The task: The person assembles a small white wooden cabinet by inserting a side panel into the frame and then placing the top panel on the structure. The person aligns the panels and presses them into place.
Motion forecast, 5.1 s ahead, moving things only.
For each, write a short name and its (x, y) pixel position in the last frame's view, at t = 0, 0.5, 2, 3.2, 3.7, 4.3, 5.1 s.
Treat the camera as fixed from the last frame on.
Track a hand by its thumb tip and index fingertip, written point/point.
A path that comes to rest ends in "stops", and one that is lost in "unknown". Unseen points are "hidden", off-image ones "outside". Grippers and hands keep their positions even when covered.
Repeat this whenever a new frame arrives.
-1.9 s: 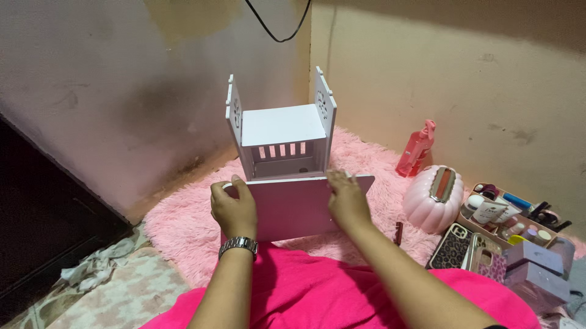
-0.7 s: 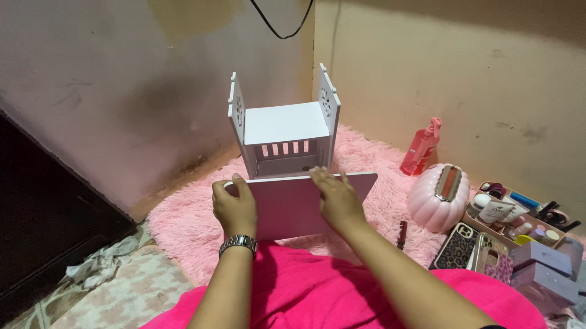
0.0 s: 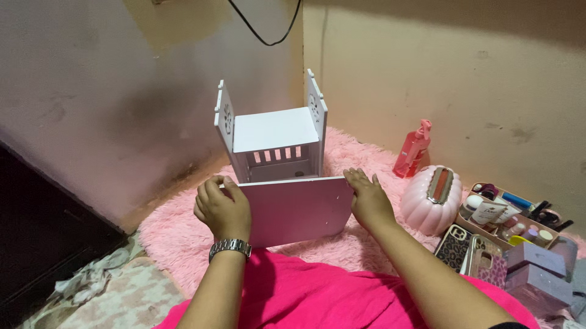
white rounded rectangular panel: (286, 212) (280, 214) (311, 189) (296, 187) stops
left hand: (227, 178)/(223, 180) (339, 187)/(342, 173) (324, 144)/(325, 138) (267, 136)/(270, 140) (268, 136)/(270, 144) (269, 137)/(269, 144) (262, 139)/(266, 146)
right hand: (358, 190)/(346, 172) (357, 192)/(347, 173) (369, 139)/(363, 112) (322, 152)/(304, 129) (345, 150)/(331, 130) (297, 157)/(281, 131) (335, 152)/(317, 131)

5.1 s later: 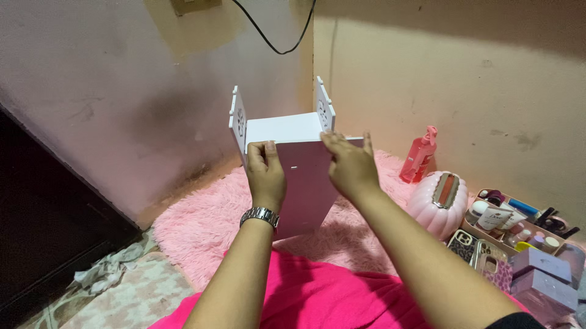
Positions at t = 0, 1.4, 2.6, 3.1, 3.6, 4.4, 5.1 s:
white rounded rectangular panel: (300, 189) (300, 189) (298, 188) (298, 188) (295, 190) (289, 195) (288, 193)
left hand: (271, 142)/(274, 148) (275, 143)/(276, 149) (277, 142)/(278, 148) (275, 143)/(275, 149) (264, 148)/(265, 153) (252, 151)/(256, 158) (249, 151)/(257, 153)
right hand: (338, 155)/(321, 135) (298, 159)/(283, 136) (371, 152)/(358, 134) (341, 156)/(328, 136) (296, 167)/(277, 141) (338, 156)/(320, 138) (357, 154)/(343, 135)

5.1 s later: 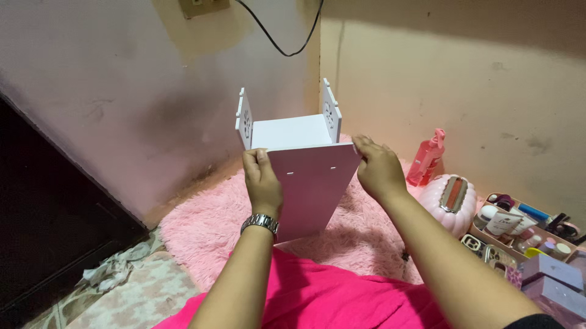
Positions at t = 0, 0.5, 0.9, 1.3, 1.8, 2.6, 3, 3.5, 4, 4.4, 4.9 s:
white rounded rectangular panel: (299, 194) (287, 197) (286, 200) (286, 201) (285, 197) (294, 193) (287, 195) (285, 196) (280, 198) stops
small crumpled white wipe: hidden hidden hidden (345, 160) (343, 167) (341, 178) (329, 173) (296, 154) (312, 174) (337, 186) (318, 177)
left hand: (260, 152)/(268, 154) (311, 156)/(315, 141) (329, 158)/(331, 144) (335, 161)/(338, 149) (337, 153)/(339, 146) (301, 138)/(303, 140) (287, 139)/(291, 145) (285, 141)/(287, 147) (263, 144)/(269, 150) (257, 148)/(264, 153) (256, 149)/(262, 154)
right hand: (368, 156)/(354, 137) (341, 161)/(335, 145) (347, 165)/(336, 146) (346, 166)/(345, 147) (339, 167)/(336, 154) (344, 182)/(340, 162) (331, 177)/(328, 162) (303, 161)/(295, 140) (320, 181)/(311, 160) (345, 192)/(336, 175) (324, 182)/(316, 167)

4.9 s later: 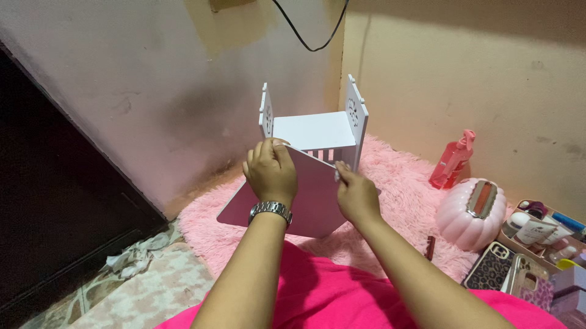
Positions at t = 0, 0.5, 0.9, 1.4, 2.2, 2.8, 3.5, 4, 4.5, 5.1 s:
white rounded rectangular panel: (299, 195) (298, 193) (298, 194) (300, 193) (300, 194) (301, 193) (301, 193) (295, 191) (288, 192) (281, 186)
small crumpled white wipe: (337, 173) (301, 158) (308, 159) (347, 178) (340, 175) (307, 158) (354, 183) (365, 189) (358, 193) (342, 190)
left hand: (277, 141)/(282, 147) (282, 141)/(287, 147) (284, 141)/(290, 147) (283, 140)/(288, 147) (285, 139)/(290, 146) (290, 139)/(294, 145) (285, 137)/(291, 144) (271, 139)/(278, 143) (239, 146)/(242, 142) (324, 186)/(332, 176)
right hand: (343, 178)/(335, 163) (311, 163)/(298, 141) (318, 168)/(306, 145) (356, 186)/(347, 166) (346, 185)/(339, 166) (317, 171)/(308, 142) (362, 194)/(357, 170) (368, 193)/(367, 180) (359, 191)/(358, 185) (345, 191)/(342, 185)

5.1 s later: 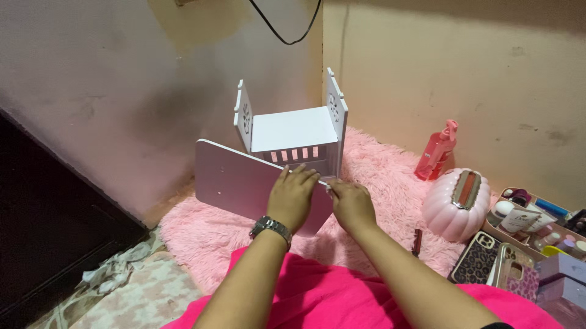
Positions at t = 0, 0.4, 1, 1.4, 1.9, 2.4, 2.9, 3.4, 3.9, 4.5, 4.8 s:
white rounded rectangular panel: (263, 187) (257, 191) (242, 213) (241, 213) (239, 214) stops
small crumpled white wipe: (328, 188) (324, 188) (315, 193) (310, 190) (305, 190) (309, 189) (304, 190) (311, 190) (311, 197) (313, 196) (313, 209)
left hand: (308, 186)/(316, 175) (313, 190)/(318, 186) (290, 184)/(294, 186) (286, 186)/(289, 185) (285, 186)/(289, 185) (283, 186)/(288, 186) (285, 187)/(288, 187) (284, 187)/(288, 187) (284, 187)/(287, 187) (284, 189)/(288, 188) (296, 197)/(290, 193)
right hand: (330, 189)/(327, 183) (327, 192)/(324, 184) (317, 191)/(315, 181) (314, 191)/(312, 177) (309, 191)/(305, 176) (313, 190)/(308, 177) (307, 190)/(302, 173) (314, 191)/(309, 180) (315, 198)/(312, 185) (315, 195)/(310, 185) (315, 207)/(311, 198)

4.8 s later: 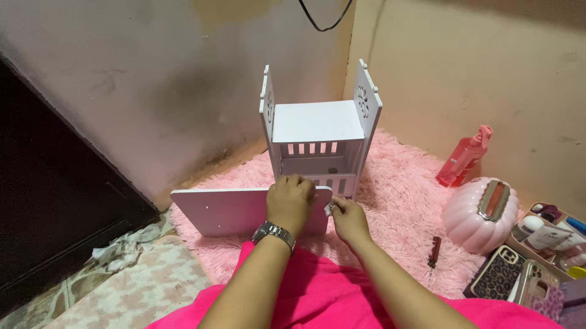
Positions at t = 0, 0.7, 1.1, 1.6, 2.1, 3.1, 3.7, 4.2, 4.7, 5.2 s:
white rounded rectangular panel: (255, 212) (258, 214) (276, 199) (312, 178) (325, 182) (298, 197) (300, 198) (301, 198) (300, 197) (298, 194)
small crumpled white wipe: (329, 208) (334, 196) (348, 186) (376, 150) (396, 137) (359, 158) (356, 188) (360, 170) (358, 175) (354, 199)
left hand: (315, 195)/(310, 191) (322, 185)/(325, 182) (328, 154)/(326, 153) (316, 112)/(313, 110) (301, 119)/(300, 117) (319, 151)/(321, 150) (345, 152)/(347, 151) (346, 151)/(347, 152) (345, 151)/(346, 151) (343, 146)/(345, 147)
right hand: (331, 206)/(328, 196) (336, 200)/(331, 188) (354, 187)/(348, 173) (382, 153)/(377, 133) (405, 144)/(396, 127) (367, 162)/(359, 147) (362, 189)/(360, 173) (366, 169)/(363, 152) (364, 175)/(363, 157) (358, 203)/(356, 193)

